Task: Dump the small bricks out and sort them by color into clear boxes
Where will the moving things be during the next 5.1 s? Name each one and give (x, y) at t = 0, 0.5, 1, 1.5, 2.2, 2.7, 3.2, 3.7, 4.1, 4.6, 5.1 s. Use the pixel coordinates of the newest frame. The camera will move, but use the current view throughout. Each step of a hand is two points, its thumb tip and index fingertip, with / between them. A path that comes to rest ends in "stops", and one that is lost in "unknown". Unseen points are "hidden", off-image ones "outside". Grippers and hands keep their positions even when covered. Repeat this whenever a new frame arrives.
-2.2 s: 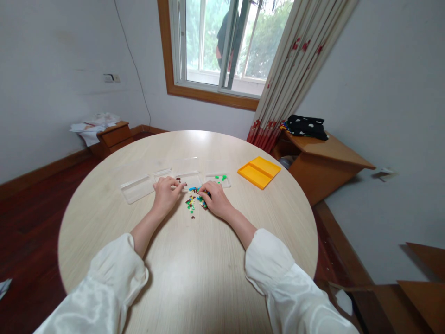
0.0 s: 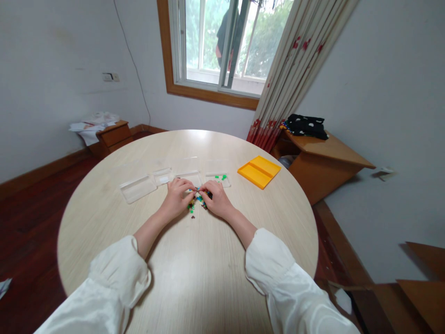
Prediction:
small white brick: (197, 189) (189, 185) (178, 183) hidden hidden hidden hidden hidden hidden hidden hidden
left hand: (194, 192)/(197, 193) (187, 186)/(189, 188) (178, 183)/(179, 185) (185, 185)/(185, 189) (188, 195)/(193, 197) (187, 194)/(191, 195) (188, 192)/(190, 193) (193, 192)/(195, 193) stops
right hand: (200, 192)/(199, 194) (201, 190)/(199, 194) (200, 192)/(198, 195) (197, 199)/(193, 197) (196, 201)/(194, 201) (196, 202)/(196, 203) (198, 196)/(196, 197) (200, 192)/(195, 191) (201, 191)/(196, 189) (200, 193)/(195, 191) (198, 193)/(194, 192)

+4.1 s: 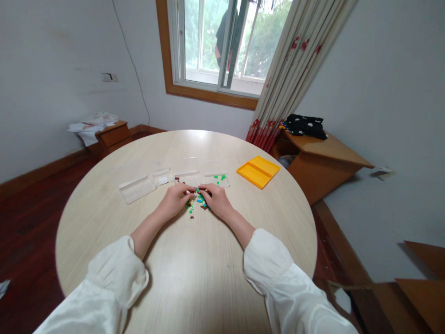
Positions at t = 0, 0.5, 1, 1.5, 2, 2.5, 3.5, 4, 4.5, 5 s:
small brown brick: (195, 190) (196, 190) (196, 190) (196, 191) (195, 192) (195, 191) (195, 190) (180, 183) stops
left hand: (193, 194)/(196, 192) (192, 193)/(196, 191) (193, 192)/(196, 191) (193, 192)/(196, 191) (194, 192)/(196, 191) (194, 192)/(195, 192) (193, 191)/(194, 192) (180, 183)/(180, 184) (180, 184)/(179, 186) (180, 185)/(178, 188)

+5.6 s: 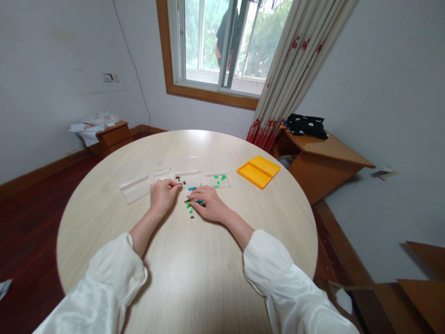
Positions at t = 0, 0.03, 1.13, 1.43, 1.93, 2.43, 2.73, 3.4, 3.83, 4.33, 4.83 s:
small brown brick: (187, 201) (187, 201) (187, 199) (187, 198) hidden hidden hidden hidden (192, 193) (191, 191) (184, 183)
left hand: (180, 185)/(178, 187) (180, 185)/(178, 187) (185, 202)/(188, 204) (184, 199)/(188, 203) (185, 195)/(189, 198) (185, 194)/(188, 197) (186, 193)/(187, 196) (191, 196)/(189, 194) (194, 197)/(193, 196) (190, 192)/(192, 194) (186, 183)/(185, 182)
right hand: (191, 203)/(186, 200) (191, 203)/(185, 201) (197, 200)/(188, 201) (196, 200)/(191, 202) (198, 200)/(191, 202) (199, 202)/(191, 203) (199, 200)/(191, 203) (197, 196)/(194, 196) (198, 195)/(195, 196) (200, 193)/(196, 195) (200, 191)/(193, 190)

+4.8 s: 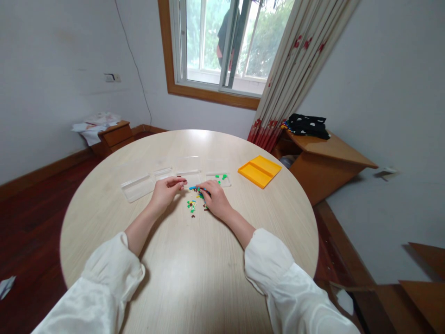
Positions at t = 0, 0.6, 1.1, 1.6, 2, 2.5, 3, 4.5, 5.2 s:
left hand: (187, 182)/(186, 181) (179, 180)/(177, 179) (178, 181)/(179, 180) (175, 182)/(179, 176) (188, 187)/(190, 185) (195, 193)/(197, 192) (192, 191)/(195, 192) (178, 182)/(179, 185) (191, 191)/(194, 191)
right hand: (201, 190)/(194, 189) (200, 191)/(194, 192) (200, 191)/(194, 192) (201, 191)/(194, 192) (201, 190)/(196, 190) (200, 192)/(196, 192) (201, 192)/(197, 193) (198, 195)/(193, 191) (196, 198)/(191, 196)

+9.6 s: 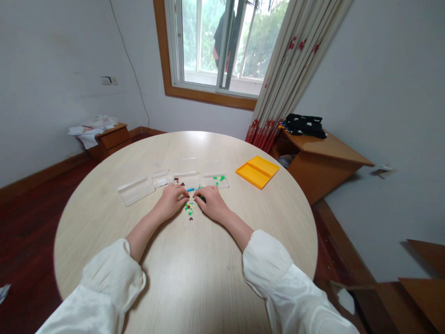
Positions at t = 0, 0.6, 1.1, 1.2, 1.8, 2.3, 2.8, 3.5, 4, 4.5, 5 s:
small brown brick: hidden hidden hidden hidden (196, 192) (197, 191) (194, 176) stops
left hand: (188, 198)/(188, 199) (188, 199)/(189, 199) (188, 198)/(189, 200) (188, 197)/(188, 200) (188, 197)/(186, 200) (186, 191)/(185, 195) (183, 185)/(183, 190) (181, 186)/(179, 182) (178, 182)/(176, 182) (176, 180)/(173, 180) (170, 175)/(170, 179)
right hand: (194, 198)/(193, 199) (198, 194)/(191, 194) (197, 193)/(192, 193) (196, 194)/(192, 194) (194, 192)/(196, 195) (197, 192)/(195, 194) (195, 195)/(190, 179) (197, 192)/(191, 182) (196, 192)/(190, 184) (196, 193)/(190, 188) (196, 193)/(191, 189)

